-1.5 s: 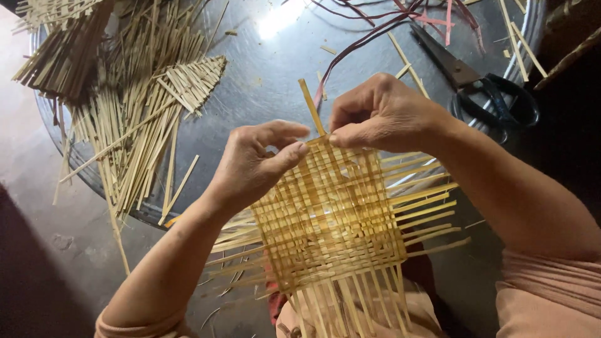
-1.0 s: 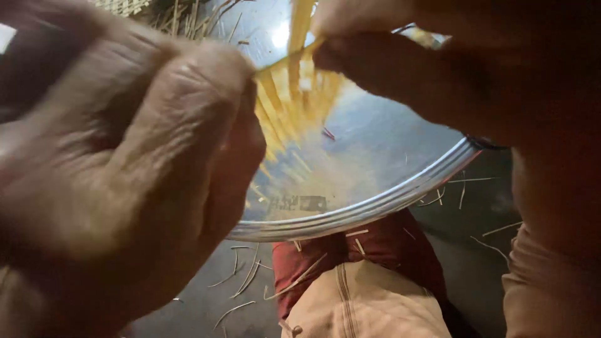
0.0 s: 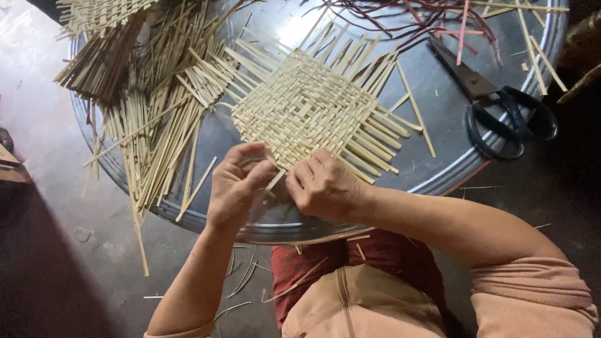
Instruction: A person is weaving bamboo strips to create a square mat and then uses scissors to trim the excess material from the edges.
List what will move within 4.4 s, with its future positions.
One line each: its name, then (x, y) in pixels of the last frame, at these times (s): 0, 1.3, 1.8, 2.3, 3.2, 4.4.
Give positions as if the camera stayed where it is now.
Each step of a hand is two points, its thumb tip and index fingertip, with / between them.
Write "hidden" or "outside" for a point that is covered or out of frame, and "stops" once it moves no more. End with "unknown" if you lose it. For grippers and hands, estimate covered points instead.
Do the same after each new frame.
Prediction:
square woven bamboo mat: (304, 110) (328, 116) (328, 116) (327, 114) stops
left hand: (271, 163)/(262, 145) (272, 150)/(253, 115) (271, 173)/(277, 162) (261, 164)/(263, 159) (265, 146)/(265, 150) (275, 154)/(267, 150)
right hand: (292, 177)/(295, 172) (272, 139)/(277, 134) (271, 137)/(275, 137) (277, 138)/(284, 141) (275, 158)/(274, 149) (289, 143)/(289, 143)

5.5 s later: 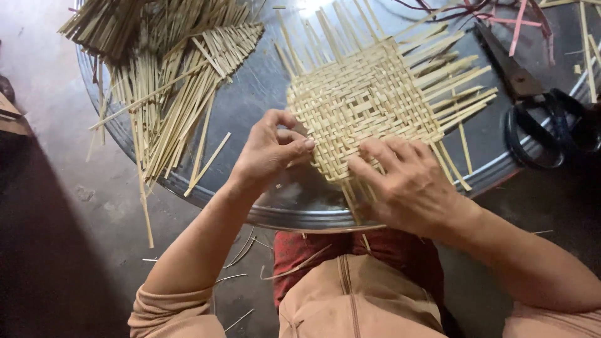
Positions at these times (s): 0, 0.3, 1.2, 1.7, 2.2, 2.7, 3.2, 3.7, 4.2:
square woven bamboo mat: (362, 107) (325, 136) (273, 170) (289, 182) (278, 168) (267, 181) (262, 223) (236, 213) (249, 207)
left hand: (311, 144)/(296, 126) (316, 201)/(313, 181) (336, 218)/(344, 215) (299, 246)/(319, 216) (318, 238)/(327, 216) (326, 247)/(333, 262) (336, 241)/(338, 234) (305, 232)/(310, 218) (315, 220)/(318, 204)
right hand: (356, 195)/(349, 160) (388, 194)/(377, 191) (353, 237)/(349, 236) (354, 241)/(354, 240) (355, 229)/(355, 229) (349, 223)/(355, 228) (338, 235)/(339, 242) (326, 242)/(331, 247) (332, 238)/(342, 248)

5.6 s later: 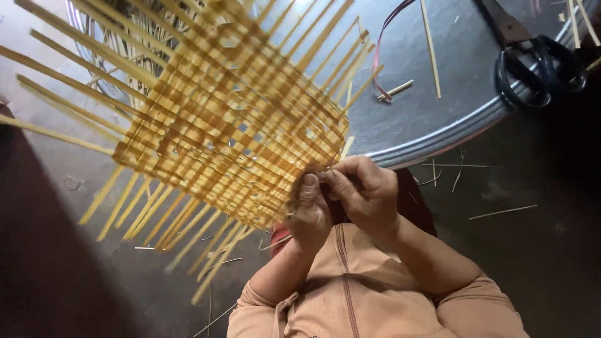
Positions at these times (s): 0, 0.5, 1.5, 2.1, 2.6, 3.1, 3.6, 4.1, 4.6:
square woven bamboo mat: (240, 133) (270, 138) (260, 130) (258, 126) (265, 119) (270, 119) (281, 113) (273, 110) (265, 119)
left hand: (318, 165)/(323, 159) (315, 170)/(324, 169) (327, 176)/(323, 165) (336, 168)/(331, 162) (332, 178)/(331, 172) (335, 180)/(332, 173) (341, 179)/(337, 170) (337, 175)/(324, 157) (322, 172)/(341, 166)
right hand: (329, 169)/(331, 175) (352, 187)/(337, 178) (338, 176)/(332, 175) (342, 179)/(337, 173) (337, 172)/(332, 165) (340, 175)/(344, 176) (337, 180)/(342, 177) (337, 175)/(338, 171) (346, 180)/(344, 181)

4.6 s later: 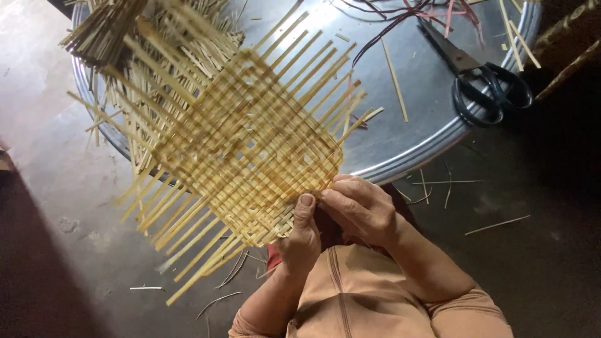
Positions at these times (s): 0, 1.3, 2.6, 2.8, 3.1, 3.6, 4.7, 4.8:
square woven bamboo mat: (248, 148) (250, 162) (254, 156) (259, 156) (266, 150) (263, 142) (254, 148) (251, 149)
left hand: (305, 192)/(322, 186) (308, 191)/(311, 181) (300, 197)/(296, 174) (300, 201)/(297, 176) (309, 209)/(307, 186) (328, 193)/(320, 183) (311, 185)/(329, 193) (305, 187)/(327, 190)

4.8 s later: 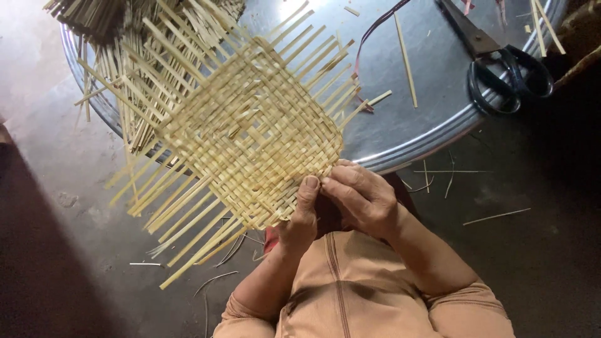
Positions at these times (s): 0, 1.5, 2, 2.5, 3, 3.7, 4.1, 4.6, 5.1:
square woven bamboo mat: (251, 130) (337, 131) (329, 173) (322, 168) (334, 175) (336, 174) (339, 189) (333, 202) (331, 209)
left hand: (308, 173)/(331, 177) (385, 199)/(386, 153) (363, 124)/(364, 126) (354, 122)/(354, 123) (357, 125)/(360, 118) (369, 117)/(361, 114) (362, 126)/(379, 87) (360, 153)/(367, 141) (358, 166)/(373, 132)
right hand: (323, 189)/(320, 187) (405, 106)/(420, 103) (384, 121)/(384, 116) (372, 121)/(367, 113) (381, 113)/(370, 115) (375, 114)/(380, 114) (388, 125)/(382, 125) (379, 149)/(377, 148) (380, 162)/(387, 161)

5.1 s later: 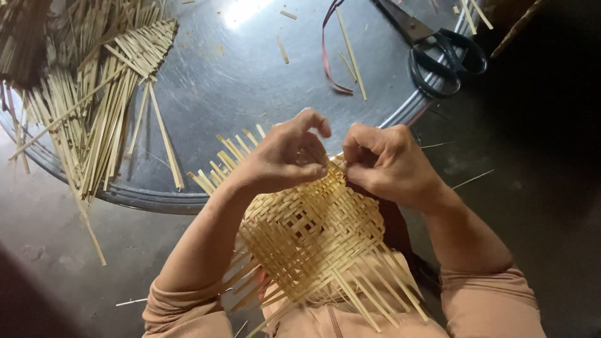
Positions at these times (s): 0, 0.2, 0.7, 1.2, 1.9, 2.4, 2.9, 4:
square woven bamboo mat: (304, 225) (302, 225) (301, 231) (298, 233) (297, 235) (288, 242) (291, 239) (289, 184)
left hand: (323, 176)/(332, 140) (318, 176)/(334, 141) (315, 174)/(317, 148) (313, 178)/(322, 150) (303, 178)/(321, 149) (307, 188)/(322, 156) (309, 184)/(318, 151) (294, 132)/(306, 113)
right hand: (344, 169)/(350, 168) (342, 170)/(350, 173) (337, 173)/(346, 177) (341, 181)/(345, 175) (337, 168)/(339, 168) (330, 177)/(335, 194) (336, 180)/(341, 188) (326, 142)/(319, 145)

